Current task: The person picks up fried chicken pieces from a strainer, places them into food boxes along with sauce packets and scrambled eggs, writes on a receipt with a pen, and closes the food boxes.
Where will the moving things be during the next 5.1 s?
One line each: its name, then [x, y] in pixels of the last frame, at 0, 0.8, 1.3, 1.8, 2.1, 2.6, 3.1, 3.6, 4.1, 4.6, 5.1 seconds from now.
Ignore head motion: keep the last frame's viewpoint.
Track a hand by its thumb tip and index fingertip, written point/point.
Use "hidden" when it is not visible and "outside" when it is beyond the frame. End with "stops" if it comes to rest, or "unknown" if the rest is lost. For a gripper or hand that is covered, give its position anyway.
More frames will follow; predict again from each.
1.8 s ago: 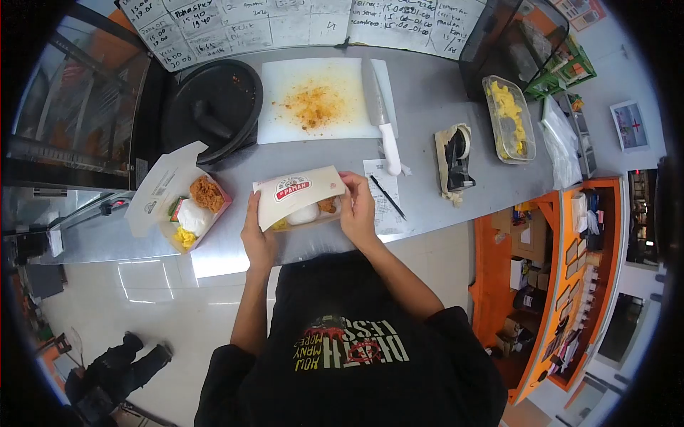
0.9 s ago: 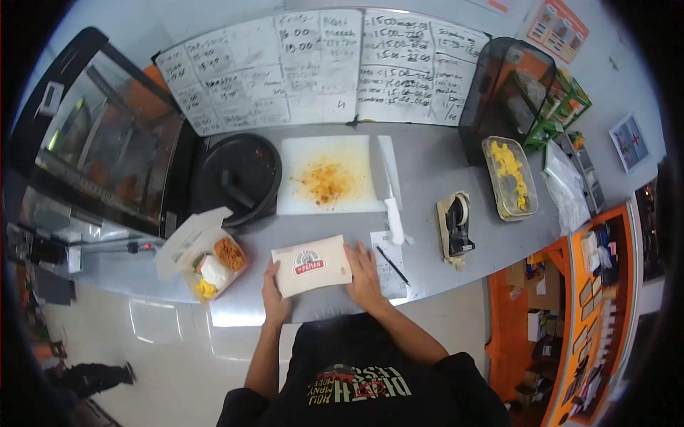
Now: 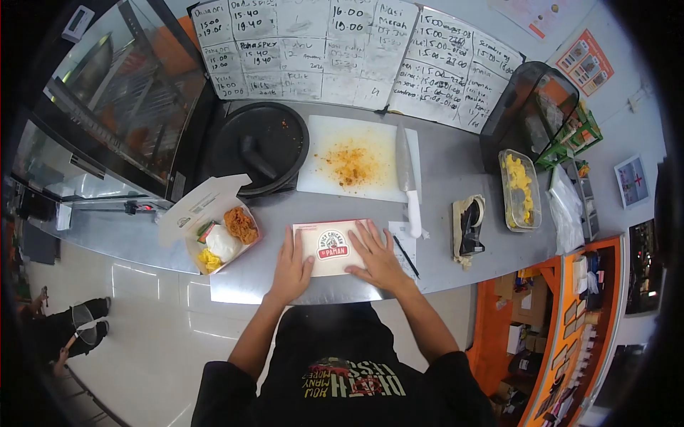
left hand: [313, 260]/[301, 234] [321, 273]/[332, 250] [319, 274]/[333, 255] [313, 272]/[336, 258] [320, 278]/[338, 257] [328, 276]/[344, 256] [328, 275]/[344, 255] [334, 273]/[344, 257] [335, 271]/[342, 256] [333, 273]/[347, 260] [342, 271]/[346, 261]
right hand: [349, 266]/[355, 232] [356, 270]/[343, 253] [354, 272]/[344, 254] [434, 251]/[443, 236] [475, 247]/[482, 242] [482, 241]/[480, 244] [477, 256]/[475, 258] [439, 268]/[437, 266] [348, 271]/[360, 261] [349, 269]/[364, 271] [364, 274]/[374, 279]

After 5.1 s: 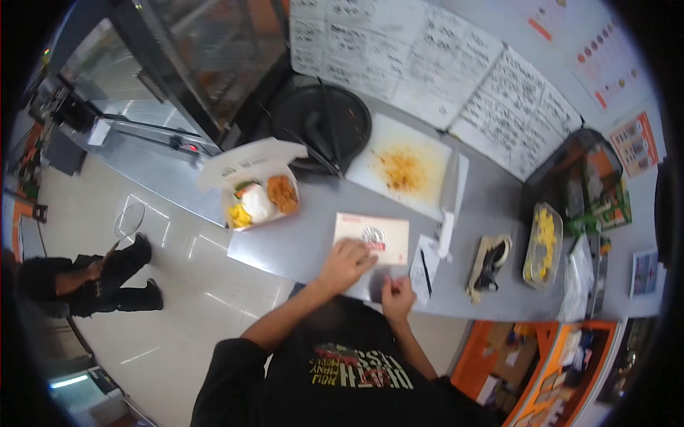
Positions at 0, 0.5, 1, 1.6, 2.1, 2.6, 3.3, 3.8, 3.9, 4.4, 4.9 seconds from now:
cream and red food box: [256, 192] [258, 192] [275, 206] [267, 209] [268, 203] [272, 209] [278, 209] [278, 208] [278, 209] [277, 210] [273, 208]
left hand: [366, 266]/[375, 258] [214, 182]/[191, 162] [234, 210]/[229, 200] [227, 204]/[229, 186] [234, 209]/[232, 191] [237, 215]/[234, 196] [249, 228]/[250, 196] [247, 228]/[258, 206] [246, 230]/[259, 209] [254, 234]/[267, 220] [263, 232]/[273, 220]
right hand: [385, 276]/[392, 284] [289, 171]/[290, 141] [295, 209]/[298, 201] [294, 208]/[299, 206] [297, 212]/[303, 203] [282, 224]/[288, 214] [279, 233]/[274, 198] [280, 230]/[267, 204] [279, 234]/[265, 209] [277, 237]/[269, 207] [349, 241]/[357, 225]

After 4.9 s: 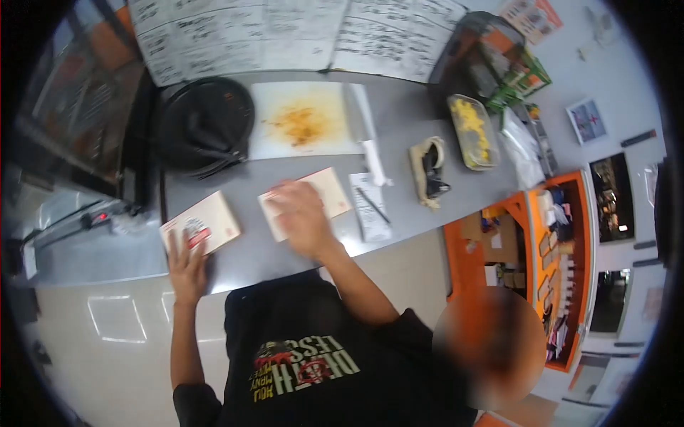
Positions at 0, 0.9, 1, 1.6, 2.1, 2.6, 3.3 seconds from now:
left hand: [202, 256]/[204, 240] [210, 255]/[208, 238] [210, 255]/[207, 238] [209, 258]/[206, 241] [208, 258]/[198, 242] [204, 258]/[203, 247] [208, 247]/[197, 205]
right hand: [282, 217]/[281, 197] [455, 189]/[449, 191] [449, 195]/[445, 198] [436, 201]/[435, 199] [211, 252]/[220, 243] [217, 252]/[229, 246] [252, 264]/[263, 266]

